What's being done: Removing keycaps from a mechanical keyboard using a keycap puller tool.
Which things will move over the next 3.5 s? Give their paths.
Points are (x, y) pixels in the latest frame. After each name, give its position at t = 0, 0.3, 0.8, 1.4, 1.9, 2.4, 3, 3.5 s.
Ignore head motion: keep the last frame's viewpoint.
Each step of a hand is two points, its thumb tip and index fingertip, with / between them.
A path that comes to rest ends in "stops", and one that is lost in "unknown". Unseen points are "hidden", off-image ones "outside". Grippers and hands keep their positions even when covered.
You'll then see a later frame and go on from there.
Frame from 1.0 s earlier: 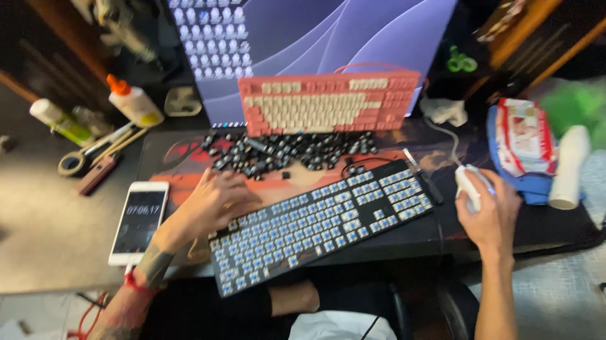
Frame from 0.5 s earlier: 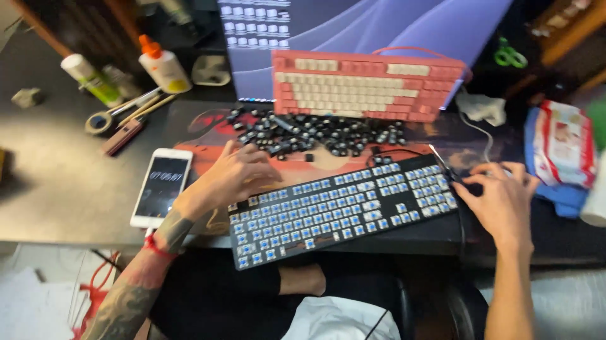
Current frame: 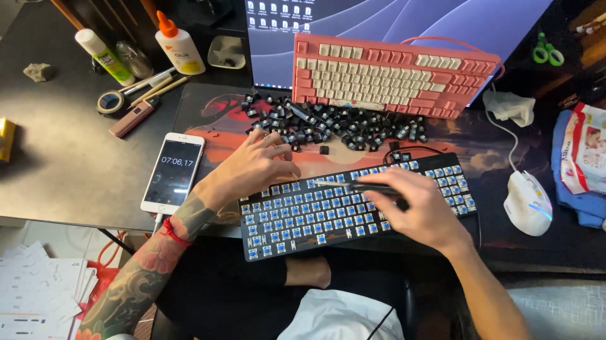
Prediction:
black-handled keycap puller tool: (365, 187) (337, 181) (337, 176) hidden hidden hidden hidden hidden
right hand: (366, 190)/(357, 180) (338, 185)/(333, 178) (334, 183)/(332, 175) (309, 182)/(323, 170) (321, 189)/(325, 186) (331, 179)/(325, 172) (327, 169)/(325, 171) (343, 173)/(339, 179)

